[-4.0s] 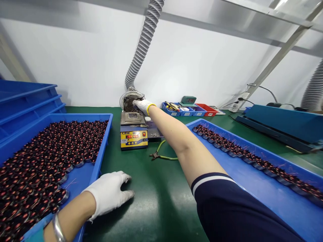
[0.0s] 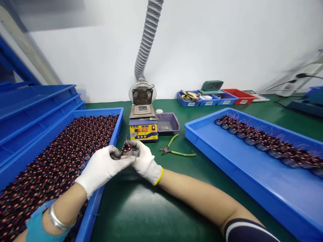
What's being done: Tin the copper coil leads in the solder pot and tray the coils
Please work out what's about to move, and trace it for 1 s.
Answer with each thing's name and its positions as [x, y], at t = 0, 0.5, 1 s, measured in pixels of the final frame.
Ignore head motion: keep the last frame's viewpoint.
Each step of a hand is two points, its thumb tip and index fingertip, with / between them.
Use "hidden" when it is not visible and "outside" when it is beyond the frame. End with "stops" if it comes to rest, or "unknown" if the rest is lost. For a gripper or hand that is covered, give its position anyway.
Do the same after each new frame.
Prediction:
black coil with copper windings: [127, 151] [126, 151] [123, 157]
left hand: [133, 156]/[122, 158] [124, 146]/[127, 140] unknown
right hand: [122, 158]/[125, 143] [124, 159]/[123, 143] [123, 166]/[121, 149]

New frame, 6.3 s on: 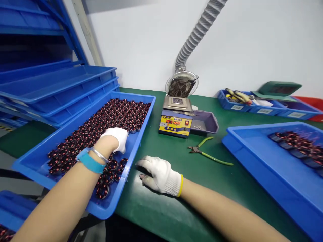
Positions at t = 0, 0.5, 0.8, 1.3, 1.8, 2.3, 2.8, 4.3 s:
black coil with copper windings: hidden [126, 137] [148, 139] [161, 144] [160, 145] [165, 137] [163, 142] [187, 85]
left hand: [124, 150]/[124, 141] [131, 133]/[128, 134] [151, 130]/[146, 128] [160, 138]/[155, 126] [162, 133]/[161, 134] [140, 116]/[152, 118] [147, 119]/[147, 122] [163, 153]/[163, 146]
right hand: [143, 176]/[138, 165] [146, 170]/[142, 157] [144, 154]/[155, 127] [150, 149]/[153, 134] [151, 148]/[157, 128] [158, 142]/[161, 126] [158, 149]/[157, 132] [183, 84]/[188, 85]

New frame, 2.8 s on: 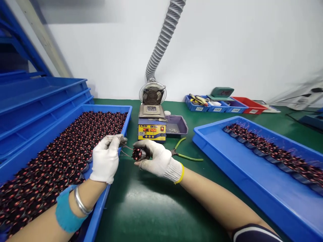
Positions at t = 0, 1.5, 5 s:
black coil with copper windings: [139, 154] [157, 95] hidden
left hand: [119, 134]/[121, 136] [142, 165]/[143, 157] unknown
right hand: [136, 162]/[133, 145] [153, 95]/[158, 95] [180, 174]/[174, 163]

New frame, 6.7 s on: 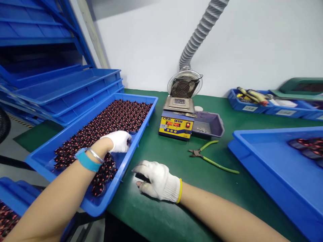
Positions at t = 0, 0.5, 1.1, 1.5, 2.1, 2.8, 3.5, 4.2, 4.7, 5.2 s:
black coil with copper windings: [128, 142] [154, 146] [170, 128] [166, 135] [166, 141] [174, 133] [188, 84] [185, 87] [187, 86] [194, 83]
left hand: [129, 146]/[129, 144] [149, 150]/[158, 124] [149, 129]/[156, 133] [139, 117]/[137, 124] [135, 113]/[136, 119] [152, 126]/[148, 136] [161, 161]/[161, 154] stops
right hand: [139, 182]/[134, 170] [155, 152]/[150, 133] [173, 133]/[169, 120] [169, 141]/[165, 126] [171, 146]/[163, 131] [182, 131]/[173, 124] [182, 80]/[191, 80] [180, 87]/[189, 85] [181, 86]/[189, 86] [190, 79]/[191, 88]

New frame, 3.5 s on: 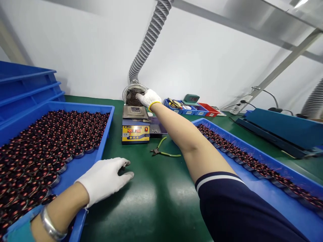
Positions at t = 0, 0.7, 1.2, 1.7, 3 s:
black coil with copper windings: [140, 96] [139, 98] [140, 97] [145, 95] [148, 103]
right hand: [136, 93]/[142, 93] [135, 98]/[141, 96] [136, 97]/[141, 97] [142, 92]/[144, 99] [143, 101]/[145, 106]

